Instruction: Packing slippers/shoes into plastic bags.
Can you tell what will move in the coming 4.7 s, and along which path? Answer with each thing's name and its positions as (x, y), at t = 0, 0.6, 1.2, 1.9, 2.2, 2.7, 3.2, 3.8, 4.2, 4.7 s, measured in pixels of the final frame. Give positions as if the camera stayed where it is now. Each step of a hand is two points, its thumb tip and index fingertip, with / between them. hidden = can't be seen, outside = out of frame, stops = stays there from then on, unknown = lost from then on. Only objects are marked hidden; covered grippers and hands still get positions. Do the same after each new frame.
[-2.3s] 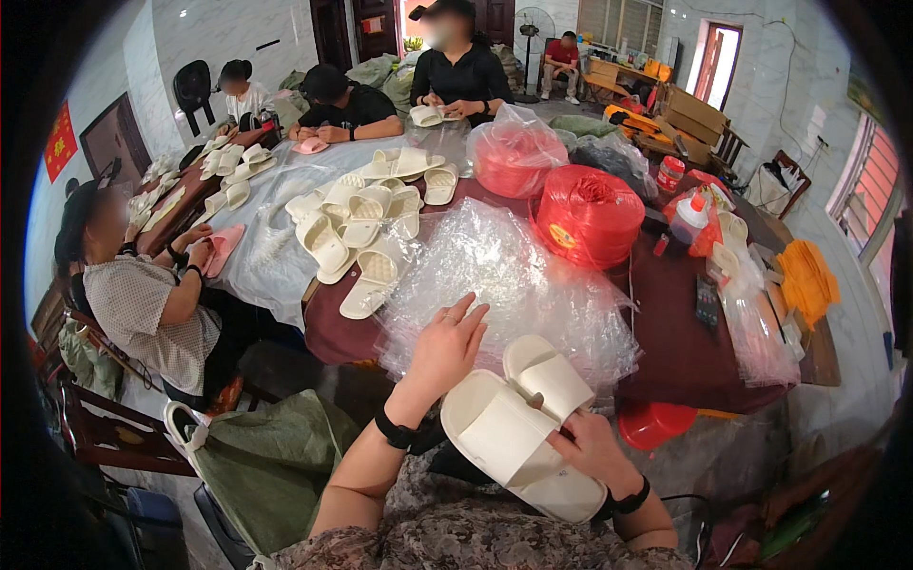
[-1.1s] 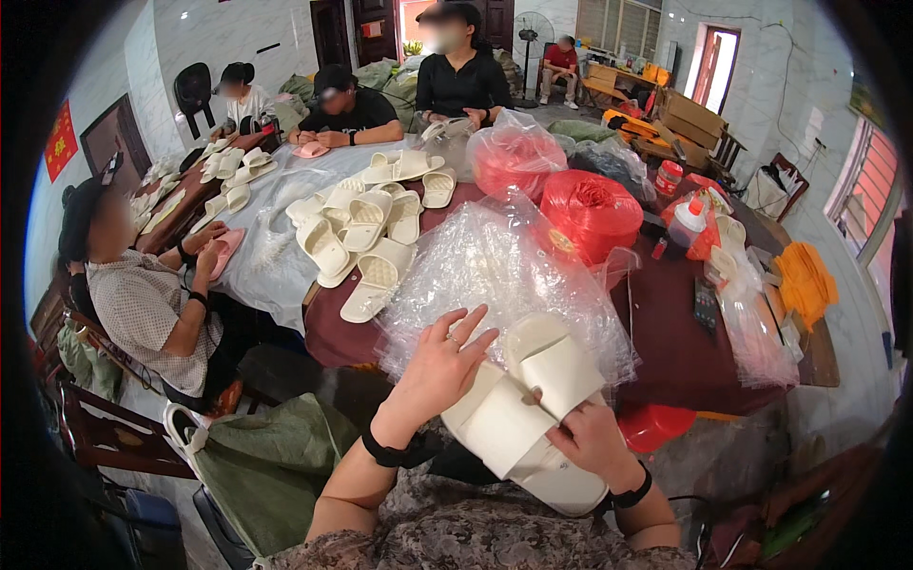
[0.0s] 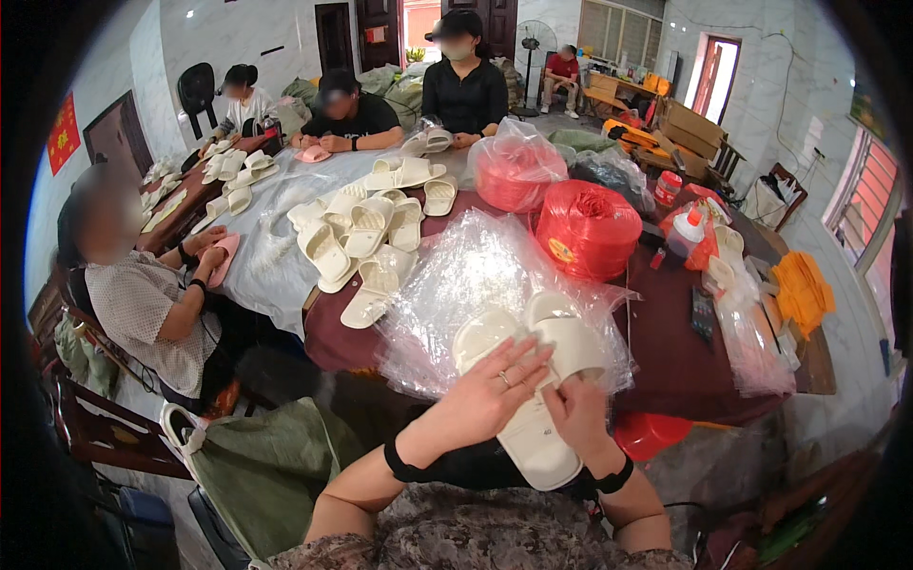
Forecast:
pair of cream slippers: (534, 378) (503, 316) (585, 293) (682, 310) (652, 316) stops
clear plastic bag: (506, 306) (516, 317) (588, 306) (678, 327) (654, 324) (655, 336) stops
pair of cream slippers: (381, 278) (381, 278) (381, 278) (381, 278) (381, 278) (381, 278) (381, 278) (391, 237) (376, 218) (458, 176)
left hand: (525, 396)/(545, 368) (548, 444)/(577, 422) (555, 446)/(580, 401) (520, 338)/(533, 308) (510, 359)/(524, 330) (509, 361)/(519, 330) (401, 273)/(403, 261) (370, 238)/(378, 240) (337, 200)/(358, 193) (395, 171)/(426, 130)
right hand: (548, 386)/(557, 382) (513, 330)/(525, 333) (604, 311)/(607, 294) (698, 315)/(693, 329) (659, 310)/(665, 314) (610, 346)/(613, 346) (530, 373)/(532, 348) stops

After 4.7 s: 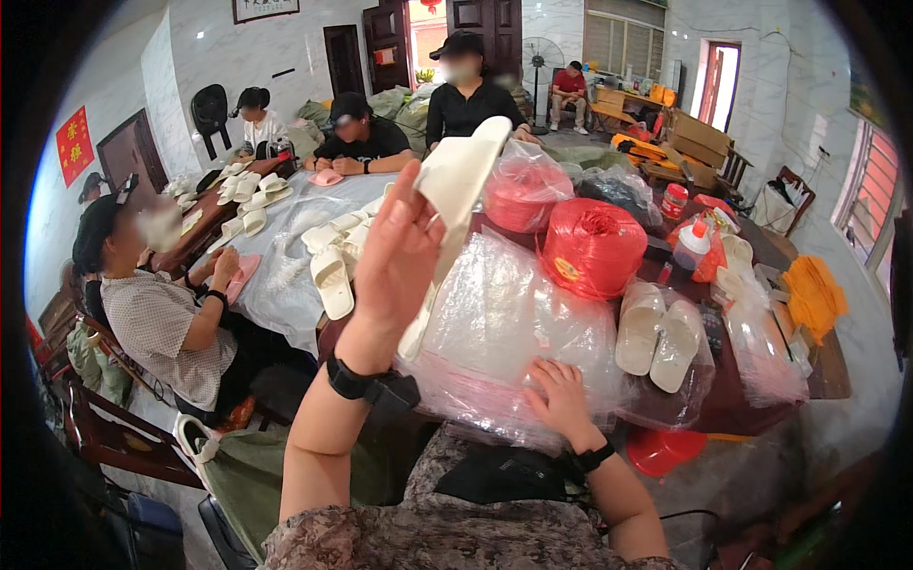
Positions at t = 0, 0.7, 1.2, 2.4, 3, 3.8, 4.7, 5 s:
pair of cream slippers: (451, 207) (527, 337) (532, 342) (531, 339) (538, 340) (562, 360) (546, 390) (570, 370)
left hand: (392, 204)/(423, 162) (564, 351)/(559, 335) (477, 364)/(453, 346) (493, 357)/(472, 335) (505, 365)/(481, 339) (497, 324)/(493, 310) (448, 365)/(433, 329) (503, 378)/(499, 339)
right hand: (529, 392)/(533, 370) (549, 400)/(544, 372) (553, 382)/(544, 372) (574, 364)/(573, 380) (532, 337)/(555, 331) (576, 349)/(580, 364) (557, 385)/(566, 388) (587, 373)/(594, 366)

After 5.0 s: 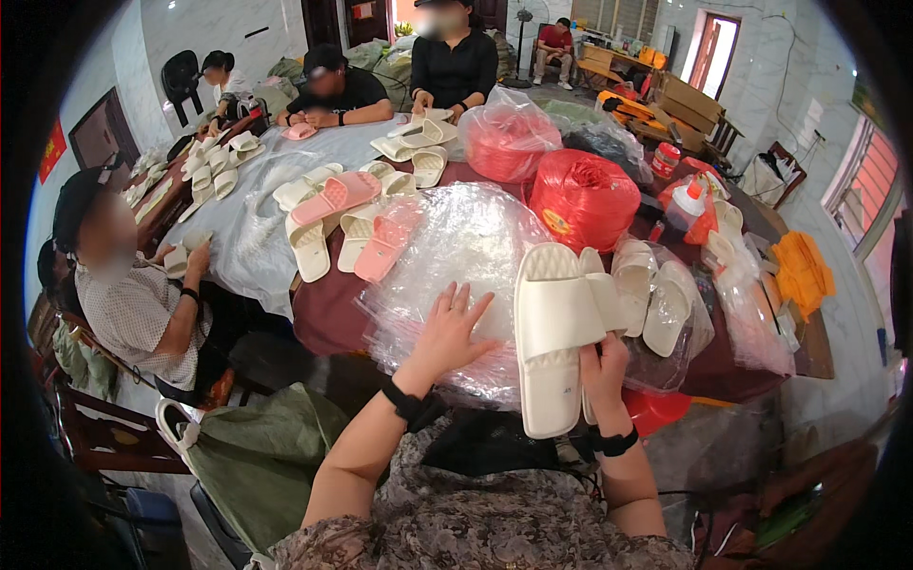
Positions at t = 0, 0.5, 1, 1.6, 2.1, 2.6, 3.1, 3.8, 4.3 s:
pair of cream slippers: (564, 331) (508, 390) (503, 400) (507, 383) (526, 373) (524, 322) (492, 268) (496, 281) (497, 287)
clear plastic bag: (464, 278) (482, 274) (481, 270) (483, 270) (486, 278) (507, 285) (495, 275) (496, 291) (505, 301)
left hand: (491, 337)/(485, 295) (486, 334)/(492, 307) (472, 293)/(486, 292) (461, 282)/(475, 280) (497, 328)/(515, 308) (546, 357)/(572, 331) (516, 371)/(540, 347) (464, 346)/(435, 312) (456, 341)/(460, 313)
right hand: (582, 334)/(588, 326) (534, 394)/(533, 375) (534, 414)/(528, 389) (531, 394)/(538, 379) (537, 369)/(550, 364) (537, 338)/(545, 323) (500, 272)/(515, 264) (581, 281)/(601, 262) (553, 323)/(559, 292)

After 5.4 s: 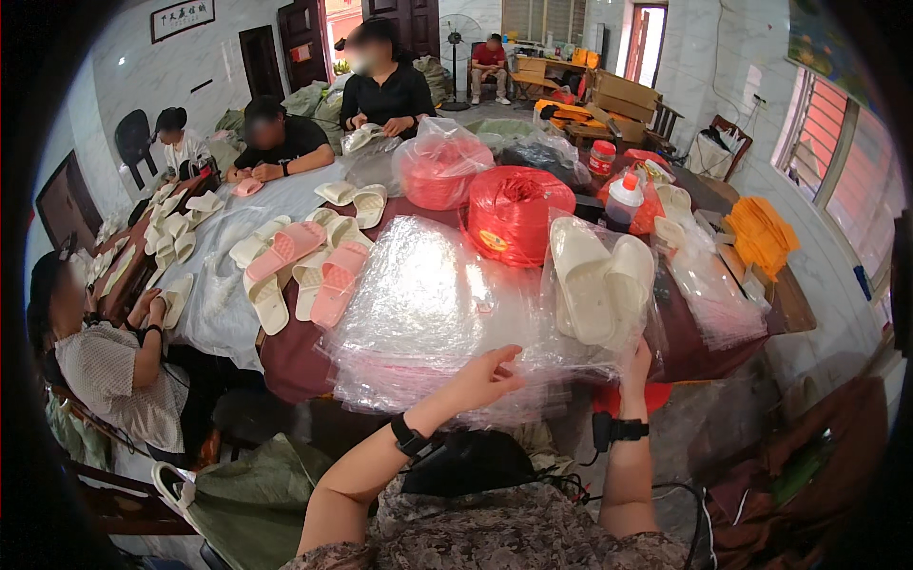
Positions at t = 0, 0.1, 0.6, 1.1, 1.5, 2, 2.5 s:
pair of pink slippers: (314, 268) (314, 268) (314, 268) (314, 268) (314, 269) (263, 193) (462, 301)
left hand: (521, 381)/(517, 349) (518, 389)/(514, 356) (494, 406)/(506, 377) (322, 311)/(303, 312) (314, 299)/(316, 298) (256, 245)/(260, 231) (480, 351)/(460, 319)
right hand: (625, 337)/(628, 326) (625, 339)/(626, 330) (643, 327)/(658, 313) (540, 354)/(534, 346) (508, 379)/(501, 358) (502, 370)/(499, 342) (503, 299)/(503, 281)

